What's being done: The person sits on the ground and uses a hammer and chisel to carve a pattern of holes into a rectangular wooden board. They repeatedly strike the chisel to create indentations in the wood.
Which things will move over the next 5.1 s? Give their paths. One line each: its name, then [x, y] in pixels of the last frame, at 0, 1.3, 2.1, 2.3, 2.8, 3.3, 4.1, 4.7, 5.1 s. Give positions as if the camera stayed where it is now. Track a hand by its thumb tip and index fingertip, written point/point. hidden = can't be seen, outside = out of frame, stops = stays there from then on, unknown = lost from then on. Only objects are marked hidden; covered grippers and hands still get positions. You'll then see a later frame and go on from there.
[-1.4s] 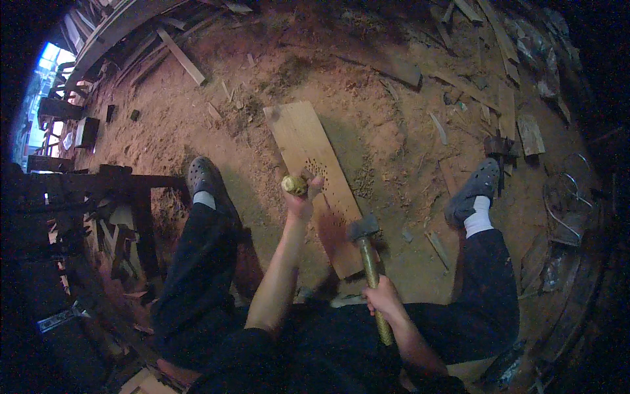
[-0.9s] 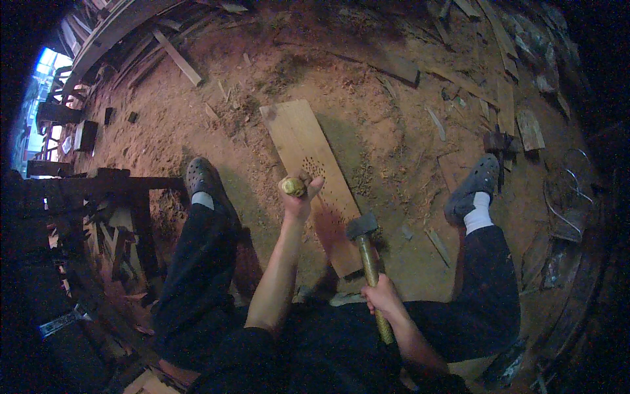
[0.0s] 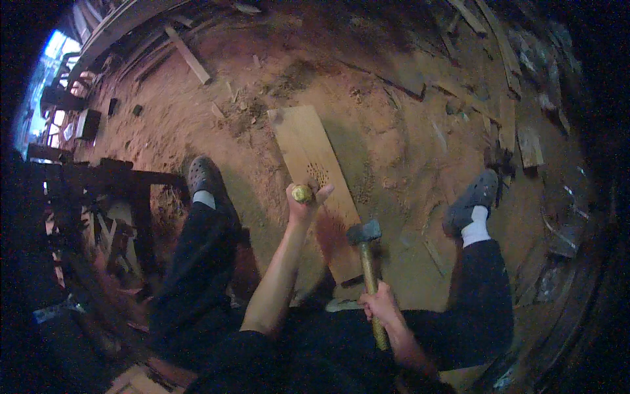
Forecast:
chisel with yellow wooden handle: [302, 195] [322, 193] [335, 201] [329, 202] [326, 203] [325, 197] [330, 198] [326, 203] [321, 194]
hammer with wooden handle: [369, 269] [376, 226] [438, 256] [376, 243] [386, 233] [371, 237] [389, 240] [377, 236] [359, 231]
left hand: [330, 186]/[313, 196] [340, 186]/[330, 189] [351, 200]/[344, 194] [345, 198]/[338, 194] [345, 191]/[332, 194] stops
right hand: [362, 297]/[367, 292] [380, 274]/[389, 258] [380, 272]/[398, 254] [377, 270]/[390, 255] [383, 273]/[393, 259] [375, 268]/[392, 246] [377, 269]/[390, 255] [373, 272]/[387, 257] [374, 263]/[386, 252]

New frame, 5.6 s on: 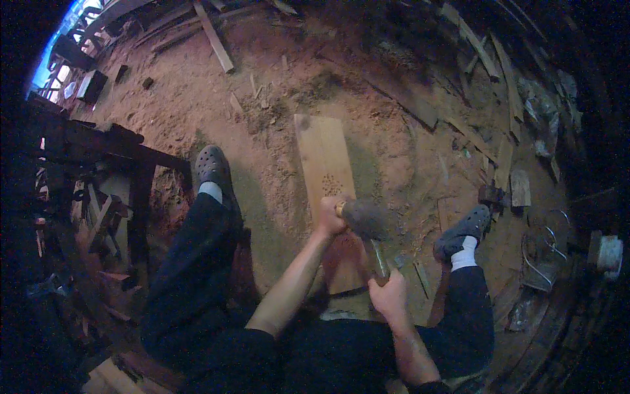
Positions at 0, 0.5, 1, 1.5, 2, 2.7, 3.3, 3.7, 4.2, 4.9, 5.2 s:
chisel with yellow wooden handle: [339, 209] [340, 209] [332, 197] [336, 205] [325, 190] [334, 193] [327, 198] [328, 200] [329, 204] [345, 207] [349, 206]
hammer with wooden handle: [374, 248] [379, 273] [364, 283] [360, 280] [362, 283] [367, 284] [367, 284] [366, 283] [366, 283] [371, 281] [394, 271]
left hand: [358, 210]/[349, 209] [359, 207]/[347, 209] [347, 197]/[338, 196] [350, 199]/[340, 199] [333, 184]/[326, 186] [357, 197]/[343, 193] [352, 201]/[334, 202] [352, 205]/[336, 204] [353, 208]/[337, 206] [368, 214]/[349, 213] [371, 212]/[352, 214]
right hand: [373, 282]/[383, 272] [373, 303]/[378, 298] [364, 308]/[366, 303] [359, 303]/[362, 294] [362, 306]/[364, 299] [366, 308]/[366, 303] [364, 307]/[366, 303] [363, 307]/[366, 304] [363, 306]/[365, 304] [362, 303]/[366, 297] [377, 301]/[386, 288]

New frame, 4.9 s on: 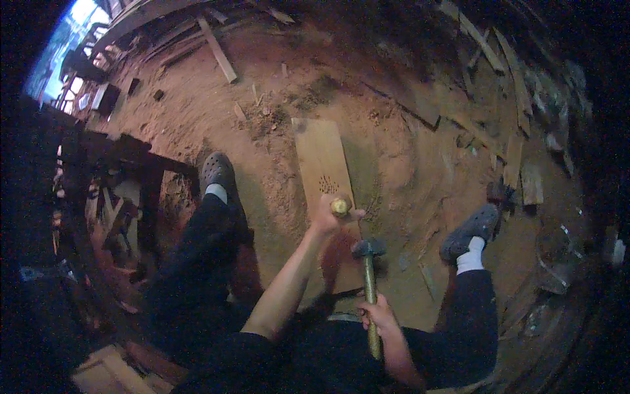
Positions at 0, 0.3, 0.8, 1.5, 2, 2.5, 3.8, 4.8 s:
chisel with yellow wooden handle: [338, 208] [342, 206] [343, 213] [351, 216] [337, 214] stops
hammer with wooden handle: [370, 283] [388, 272] [370, 261] [396, 263] [363, 255] [370, 261] [361, 256] [361, 256]
left hand: [361, 214]/[342, 213] [364, 212]/[346, 214] [358, 217]/[354, 208] [369, 219]/[360, 209] [368, 213]/[360, 207] [358, 222]/[349, 214] stops
right hand: [360, 305]/[365, 299] [370, 302]/[381, 289] [365, 295]/[376, 277] [373, 299]/[387, 286] [372, 299]/[384, 287] [364, 297]/[375, 287] [362, 297]/[375, 288] [353, 294]/[365, 282]

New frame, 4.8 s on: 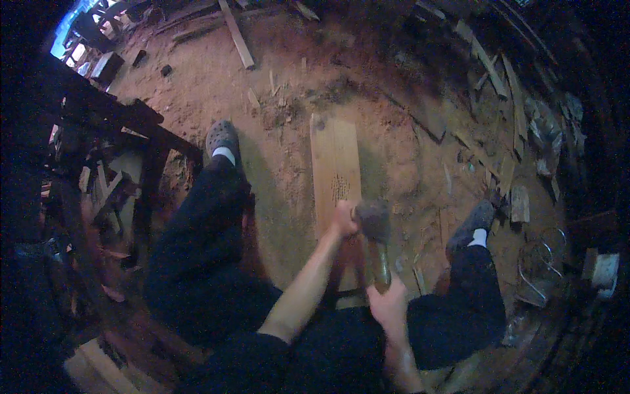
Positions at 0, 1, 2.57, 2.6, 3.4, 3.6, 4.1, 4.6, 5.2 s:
chisel with yellow wooden handle: [353, 213] [361, 175] [415, 229] [411, 222] [379, 222] stops
hammer with wooden handle: [378, 254] [365, 293] [359, 311] [359, 304] [362, 292] stops
left hand: [366, 217]/[360, 214] [373, 182]/[363, 186] [423, 238]/[419, 214] [418, 235]/[414, 212] [400, 221]/[378, 220] stops
right hand: [369, 290]/[379, 280] [349, 311]/[354, 307] [349, 310]/[350, 309] [349, 309]/[350, 308] stops

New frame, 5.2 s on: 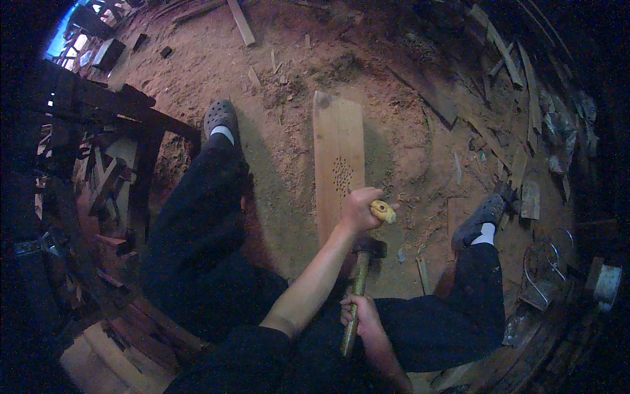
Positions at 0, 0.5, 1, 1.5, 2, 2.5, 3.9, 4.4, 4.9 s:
chisel with yellow wooden handle: [377, 208] [375, 206] [375, 203] [368, 196] [363, 195] [365, 195] [357, 200] [356, 190] [354, 193]
hammer with wooden handle: [360, 281] [360, 280] [360, 280] [398, 258] [390, 244] [391, 244] [403, 248] [419, 241] [422, 258]
left hand: [396, 206]/[374, 206] [395, 204]/[374, 204] [396, 202]/[374, 200] [391, 194]/[369, 197] [380, 197]/[368, 195] [381, 197]/[371, 193] [381, 186]/[363, 189] [379, 196]/[360, 198] [375, 196]/[356, 197]
right hand: [344, 300]/[348, 294] [343, 301]/[349, 295] [343, 300]/[348, 295] [372, 288]/[382, 281] [378, 279]/[391, 269] [376, 279]/[391, 265] [380, 274]/[392, 269] [391, 280]/[403, 270] [387, 291]/[401, 277]

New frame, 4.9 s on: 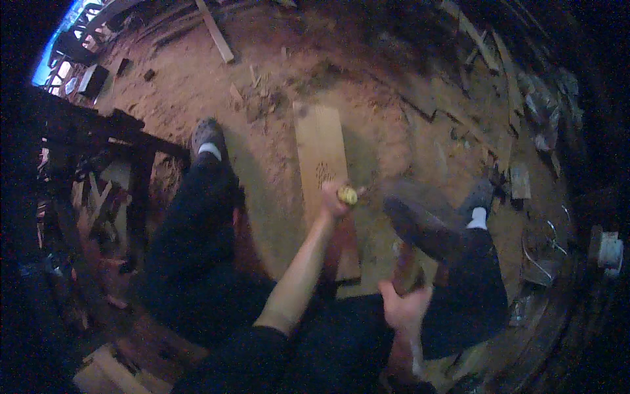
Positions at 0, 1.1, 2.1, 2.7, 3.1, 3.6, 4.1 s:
hammer with wooden handle: [413, 249] [435, 276] [386, 244] [380, 242] [370, 241] [371, 270] [363, 279]
right hand: [383, 284]/[396, 270] [377, 282]/[391, 273] [368, 277]/[378, 273] [369, 280]/[379, 273] [366, 279]/[372, 277] [356, 295]/[362, 286] [347, 297]/[354, 295]

